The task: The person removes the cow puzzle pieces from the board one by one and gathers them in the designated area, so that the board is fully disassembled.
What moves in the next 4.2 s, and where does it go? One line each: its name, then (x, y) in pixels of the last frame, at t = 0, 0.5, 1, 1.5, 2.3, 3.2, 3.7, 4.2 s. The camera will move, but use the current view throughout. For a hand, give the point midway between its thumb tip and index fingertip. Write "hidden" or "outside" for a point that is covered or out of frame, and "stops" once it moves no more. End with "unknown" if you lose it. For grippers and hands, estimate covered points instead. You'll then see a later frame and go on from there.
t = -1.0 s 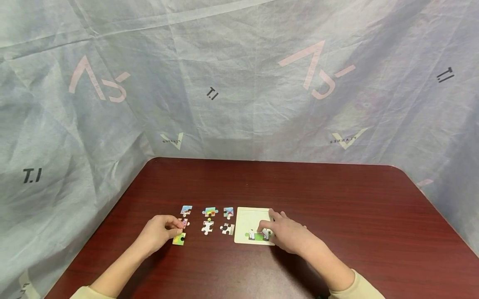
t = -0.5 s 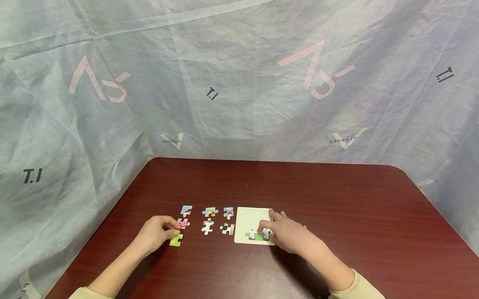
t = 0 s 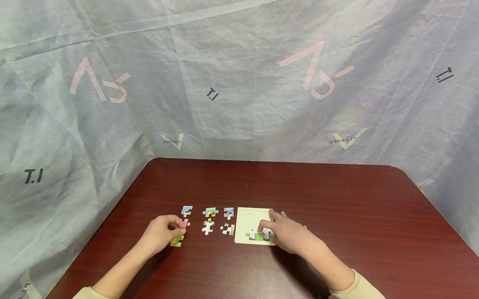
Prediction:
left hand: (188, 231) (208, 231) (238, 231) (253, 234) (255, 237) (255, 236) (254, 234) (255, 232)

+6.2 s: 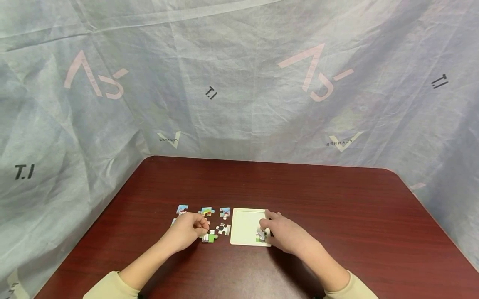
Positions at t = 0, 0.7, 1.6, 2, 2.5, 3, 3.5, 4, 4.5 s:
edge puzzle piece with cow legs and grass: (209, 238) (200, 241) stops
left hand: (209, 232) (200, 235) (201, 235) (208, 235) (228, 235) (243, 238) (254, 236) (261, 235) (262, 237)
right hand: (269, 237) (269, 238) (269, 238) (268, 237) (269, 231) (270, 226) stops

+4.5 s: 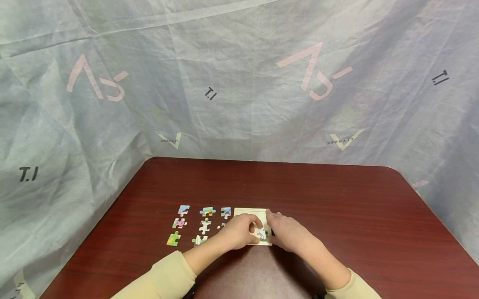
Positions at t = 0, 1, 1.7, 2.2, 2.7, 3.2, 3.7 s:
corner puzzle piece with cow hind legs: (262, 235) (262, 234) (256, 235) (244, 234) (233, 235) (225, 237) (221, 241)
left hand: (263, 236) (262, 230) (256, 230) (244, 228) (234, 229) (226, 232) (222, 234)

